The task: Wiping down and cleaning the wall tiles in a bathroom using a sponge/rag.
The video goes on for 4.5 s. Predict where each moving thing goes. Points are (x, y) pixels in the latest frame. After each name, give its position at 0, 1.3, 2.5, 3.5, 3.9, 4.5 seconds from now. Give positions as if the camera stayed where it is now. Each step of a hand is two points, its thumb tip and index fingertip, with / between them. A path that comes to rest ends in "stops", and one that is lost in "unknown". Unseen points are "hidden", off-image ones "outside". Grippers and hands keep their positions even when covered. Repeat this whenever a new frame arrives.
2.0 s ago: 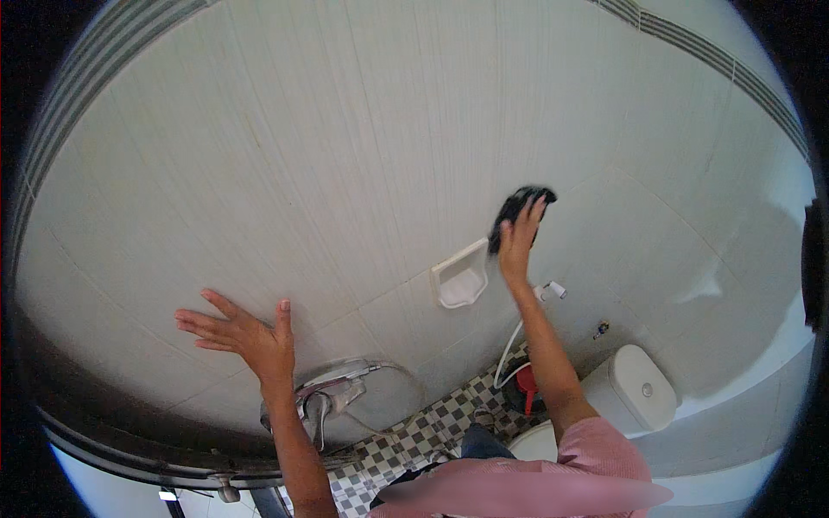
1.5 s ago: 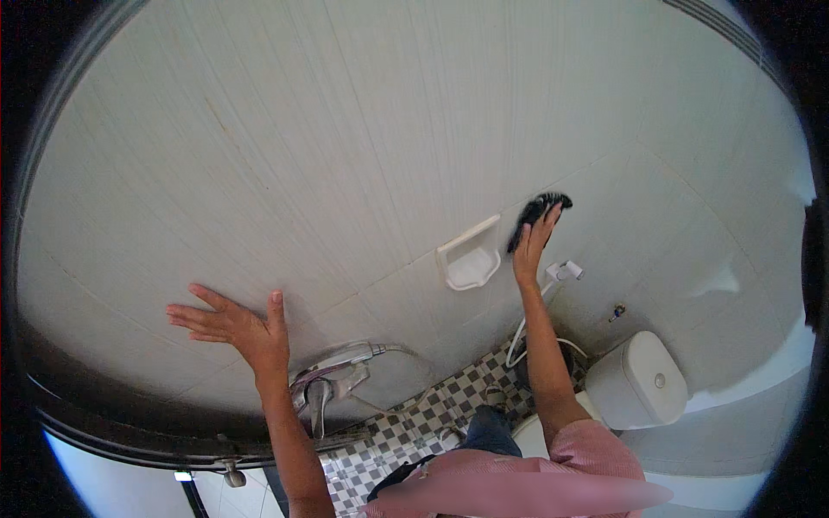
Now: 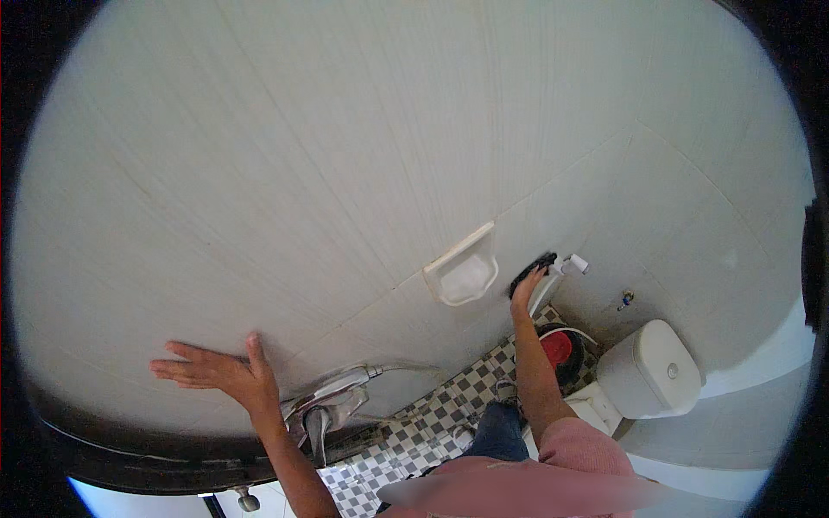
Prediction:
black cleaning rag: (532, 273) (560, 135) (600, 153) (588, 221) (632, 98) (629, 81)
left hand: (254, 333)/(168, 347) (260, 322)/(179, 328) (479, 213)/(424, 145) (472, 194)/(399, 137) unknown
right hand: (527, 269)/(541, 265) (538, 142)/(571, 121) (588, 154)/(609, 143) (601, 200)/(600, 209) (632, 94)/(641, 91) (617, 82)/(636, 66)

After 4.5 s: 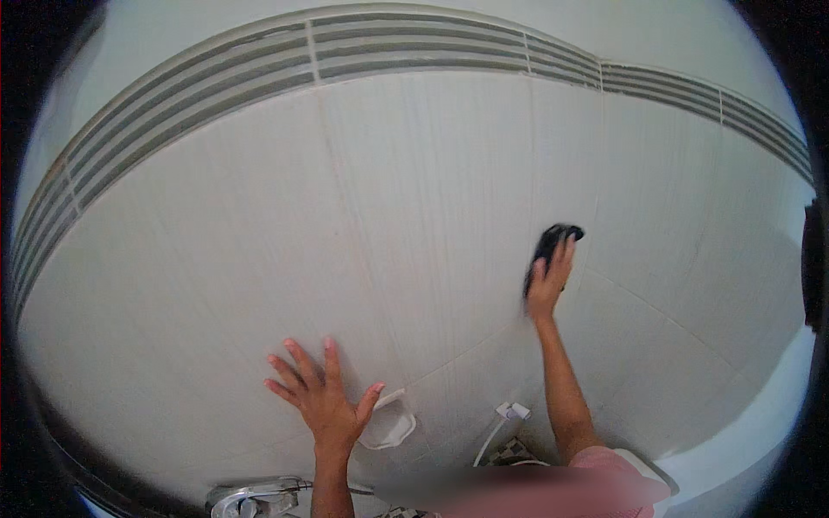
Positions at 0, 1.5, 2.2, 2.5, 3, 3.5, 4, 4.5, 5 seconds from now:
black cleaning rag: (552, 256) (319, 226) (332, 234) (338, 238) (270, 262) (164, 388) (138, 271) (224, 388) (240, 463)
left hand: (384, 381)/(328, 338) (270, 492)/(226, 469) outside outside (222, 503)/(166, 483) (123, 429)/(88, 411) unknown
right hand: (537, 261)/(562, 236) (279, 273)/(272, 214) unknown

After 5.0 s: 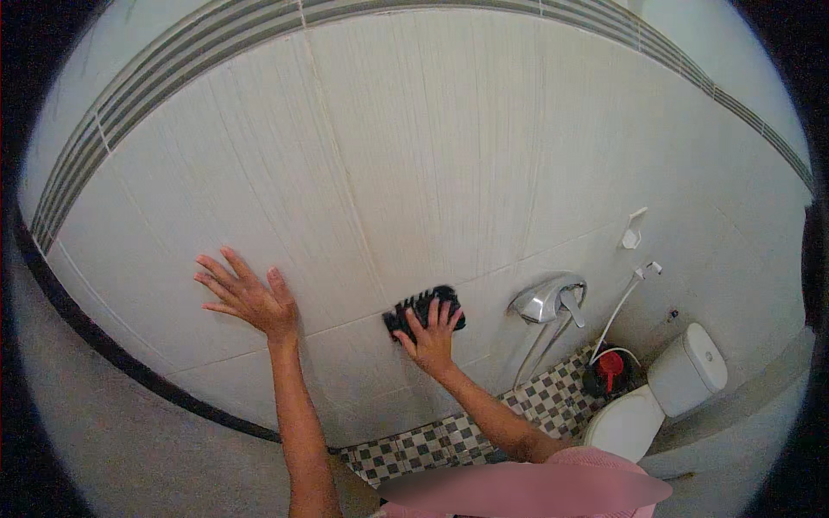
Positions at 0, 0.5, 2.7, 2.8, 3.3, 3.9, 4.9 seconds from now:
black cleaning rag: (425, 313) (557, 185) (243, 194) (361, 224) (128, 302) (372, 292) (287, 359)
right hand: (403, 323)/(420, 296) (541, 163)/(578, 160) (472, 177)/(485, 138) (473, 177)/(485, 138) (478, 175)/(490, 137) stops

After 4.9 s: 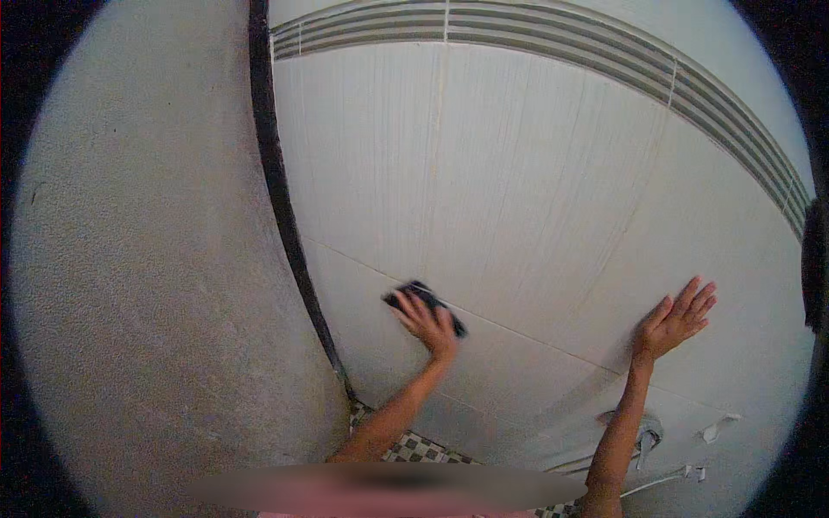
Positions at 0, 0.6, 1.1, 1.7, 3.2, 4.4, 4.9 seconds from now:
black cleaning rag: (425, 308) (357, 242) (474, 357) (343, 290) (465, 358) (733, 244) (644, 187)
left hand: (446, 306)/(414, 288) (380, 243)/(350, 222) (484, 352)/(453, 341) (344, 284)/(325, 276) (486, 376)/(471, 350) (508, 263)/(489, 197) unknown
right hand: (673, 296)/(699, 275) (675, 301)/(700, 279) (674, 300)/(700, 277) (676, 300)/(702, 278) (670, 299)/(697, 278) (711, 227)/(739, 204) (603, 187)/(633, 149)

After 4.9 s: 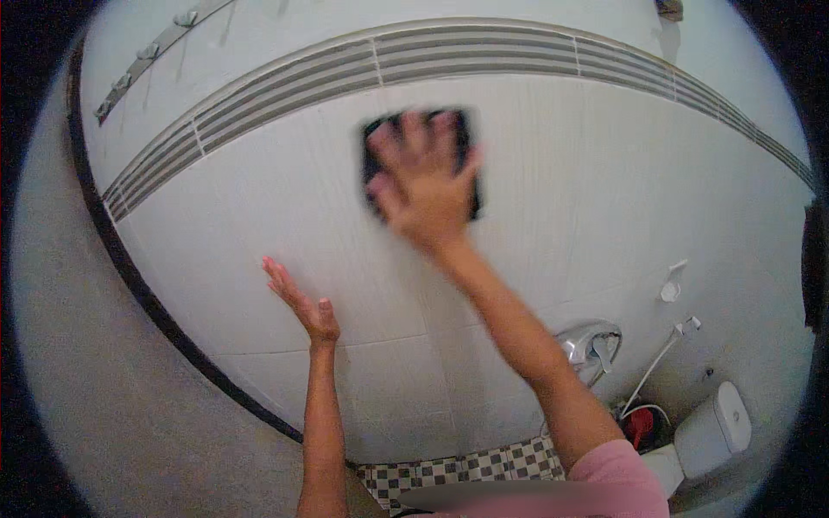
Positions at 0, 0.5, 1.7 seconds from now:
black cleaning rag: (421, 166) (595, 218) (469, 371)
right hand: (387, 190)/(390, 144) (565, 220)/(591, 193) (442, 377)/(468, 361)

